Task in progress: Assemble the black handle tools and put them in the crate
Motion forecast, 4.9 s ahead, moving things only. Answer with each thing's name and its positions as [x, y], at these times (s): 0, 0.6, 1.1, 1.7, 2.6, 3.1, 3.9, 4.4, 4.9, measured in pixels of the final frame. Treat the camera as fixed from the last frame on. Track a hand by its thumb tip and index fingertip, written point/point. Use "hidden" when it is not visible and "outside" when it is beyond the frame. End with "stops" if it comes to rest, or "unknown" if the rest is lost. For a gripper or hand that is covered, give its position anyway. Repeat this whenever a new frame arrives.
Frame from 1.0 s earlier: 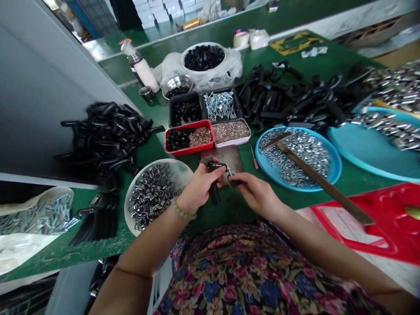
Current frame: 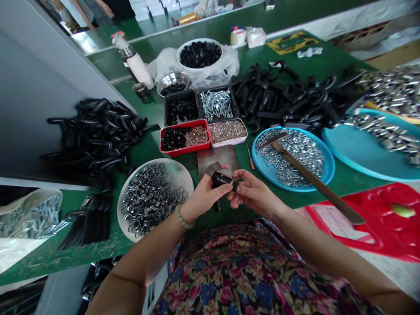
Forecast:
black plastic grip handle: [220, 181] [220, 171] [220, 168] [221, 168] [220, 169] [220, 169] [220, 170] [217, 160] [223, 169]
wooden-handled hammer: [310, 177] [310, 177] [310, 177] [310, 177] [310, 177] [294, 167] [293, 171] [315, 172] [315, 172]
left hand: [234, 187]/[227, 169] [221, 177]/[224, 164] [220, 178]/[221, 159] [221, 177]/[218, 158] [222, 177]/[218, 161] [223, 176]/[219, 165] [222, 174]/[224, 163] [225, 151]/[215, 142] [231, 168]/[218, 151]
right hand: [235, 187]/[234, 179] [192, 134]/[193, 134] [195, 134]/[193, 132] [198, 130]/[194, 129] [223, 157]/[224, 160] [263, 150]/[268, 141] [269, 157]/[268, 148] [381, 138]/[390, 140] [364, 151]/[363, 155]

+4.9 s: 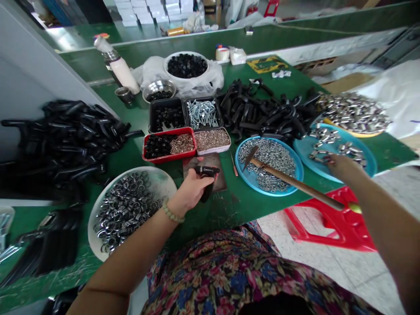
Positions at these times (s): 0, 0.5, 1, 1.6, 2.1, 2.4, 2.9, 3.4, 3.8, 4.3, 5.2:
black plastic grip handle: [207, 178] [209, 186] [208, 185] [210, 186] [211, 183] [211, 184] [216, 182] [212, 181] [211, 180] [214, 191] [204, 212]
steel coil spring: hidden hidden hidden hidden [338, 158] [349, 149] [238, 175] [222, 178] [212, 166] [210, 167] [208, 178]
black curved forked handle: hidden hidden hidden hidden hidden hidden hidden hidden [288, 117] [263, 148] [225, 211]
left hand: [215, 176]/[203, 160] [223, 186]/[208, 164] [222, 186]/[208, 167] [224, 185]/[210, 166] [224, 182]/[210, 164] [224, 183]/[211, 165] [229, 186]/[222, 164] [225, 184]/[220, 164] [223, 172]/[222, 171] [214, 172]/[209, 180] [210, 184]/[206, 189]
right hand: [324, 160]/[323, 163] [313, 152]/[312, 147] [311, 152]/[316, 147] [312, 150]/[308, 146] [335, 144]/[341, 152] [348, 139]/[354, 149] [242, 170]/[243, 171] [225, 175]/[229, 177] [276, 120]/[274, 118] [257, 143]/[258, 140] [212, 173]/[216, 188]

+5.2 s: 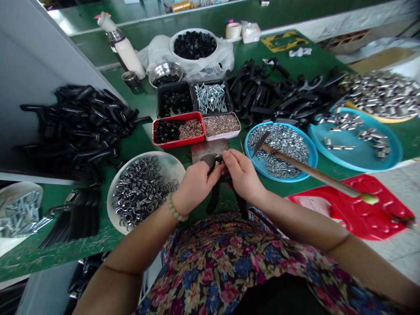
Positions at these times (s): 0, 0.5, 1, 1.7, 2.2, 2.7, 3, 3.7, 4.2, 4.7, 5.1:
black plastic grip handle: [214, 192] [213, 166] [206, 171] [205, 171] [215, 170] [214, 170] [215, 171] [205, 166] stops
wooden-handled hammer: [307, 170] [307, 170] [307, 170] [307, 170] [295, 166] [249, 167] [279, 160] [287, 156] stops
steel coil spring: [219, 161] [218, 161] [217, 160] [219, 160] [219, 159] [219, 159] [218, 161] [213, 153] stops
black curved forked handle: [236, 190] [201, 157] [203, 158] [211, 155] [213, 154] [212, 155] [203, 158] [219, 168] stops
left hand: [221, 166]/[216, 172] [211, 173]/[212, 176] [191, 129]/[191, 130] [205, 157]/[207, 149] [211, 162]/[210, 164] [209, 173]/[211, 164] [207, 173]/[212, 164] [214, 124]/[212, 126] [217, 119]/[217, 119] [211, 158]/[208, 157] [211, 164]/[208, 166]
right hand: [224, 153]/[227, 169] [196, 125]/[196, 127] [208, 131]/[202, 127] [223, 154]/[224, 156] [265, 153]/[269, 147] [238, 156]/[234, 150] [269, 146]/[268, 140] [221, 123]/[222, 123] [223, 145]/[220, 146] [216, 148]/[214, 149] [216, 152]/[212, 151]

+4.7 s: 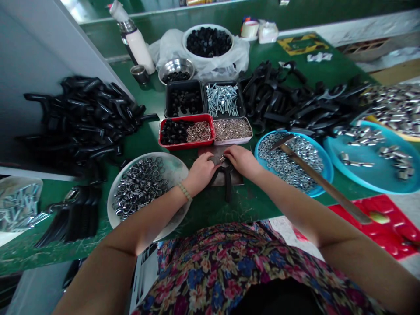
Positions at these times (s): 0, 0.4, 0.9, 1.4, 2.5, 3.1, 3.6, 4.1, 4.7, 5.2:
wooden-handled hammer: [317, 178] [317, 178] [318, 177] [243, 175] [276, 179] [286, 184] [287, 191] [263, 195] [308, 177] [310, 182]
black curved forked handle: [228, 179] [228, 179] [229, 179] [227, 179] [230, 179] [233, 179] [232, 179] [232, 178] [232, 174] [232, 167]
left hand: [220, 165]/[216, 163] [219, 171]/[216, 173] [220, 178]/[218, 178] [220, 179]/[217, 180] [228, 124]/[227, 126] [228, 163]/[227, 163] [226, 172]/[223, 173] [214, 194]/[216, 178] [182, 138]/[180, 137] [189, 141]/[191, 136]
right hand: [226, 154]/[224, 155] [226, 159]/[221, 157] [295, 166]/[296, 155] [248, 172]/[244, 155] [270, 175]/[274, 151] [267, 179]/[269, 159] [266, 184]/[267, 163] [254, 188]/[251, 164] [292, 169]/[293, 152] [230, 176]/[237, 175]

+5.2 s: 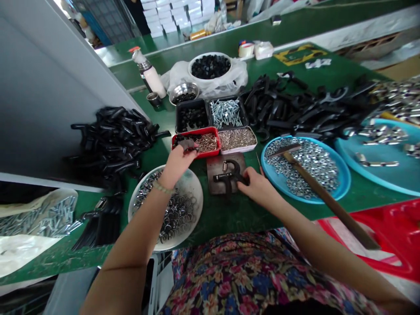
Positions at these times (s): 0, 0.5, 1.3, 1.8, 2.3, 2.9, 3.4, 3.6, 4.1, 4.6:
black plastic grip handle: [226, 181] [239, 191] [166, 188] [85, 237] hidden hidden hidden hidden hidden hidden
steel coil spring: [225, 167] [234, 167] [165, 165] [77, 221] hidden hidden hidden hidden hidden hidden
black curved forked handle: [239, 175] [253, 185] [179, 191] [101, 225] hidden hidden hidden hidden hidden hidden
silver bolt: hidden hidden hidden hidden hidden [244, 144] [237, 178] [230, 182] [225, 187] [219, 192]
black adjustment knob: hidden hidden hidden hidden hidden [198, 116] [229, 168] [227, 181] [222, 192] [252, 191]
left hand: [196, 152]/[198, 148] [223, 178]/[222, 174] [170, 188]/[171, 183] [82, 229]/[78, 239] [105, 169]/[103, 174] [198, 119]/[203, 116] [233, 173]/[231, 164] [231, 185]/[230, 175] [215, 194]/[214, 185] [213, 184]/[209, 179]
right hand: [237, 183]/[243, 181] [251, 178]/[256, 195] [207, 153]/[204, 153] [221, 118]/[226, 115] [224, 115]/[224, 112] [249, 149]/[247, 145] [236, 179]/[233, 175] [231, 187]/[230, 172] [223, 196]/[221, 192] [233, 207]/[221, 205]

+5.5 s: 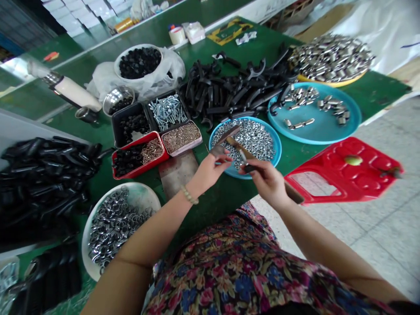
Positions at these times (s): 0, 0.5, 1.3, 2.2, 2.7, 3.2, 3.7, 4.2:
silver bolt: [243, 158] [240, 157] [194, 182] [175, 185] [167, 184] [178, 193] [175, 198] hidden
black adjustment knob: [249, 168] [245, 168] [200, 190] [182, 189] [175, 189] [185, 198] [182, 203] [179, 204]
small silver nut: hidden hidden [189, 178] [171, 184] [162, 183] [176, 191] hidden hidden
black plastic grip handle: hidden hidden hidden hidden [41, 205] [132, 213] [161, 200] [161, 201]
left hand: [232, 165]/[234, 156] [238, 166]/[237, 167] [191, 178]/[191, 171] [131, 206]/[147, 189] [58, 200]/[48, 194] [130, 197]/[147, 188] [173, 198]/[171, 186] [172, 204]/[168, 189]
right hand: [250, 171]/[246, 162] [247, 171]/[245, 164] [207, 193]/[195, 188] [183, 191]/[183, 185] [175, 188]/[174, 183] [192, 200]/[179, 199] [185, 203]/[176, 200] [176, 207]/[180, 192]

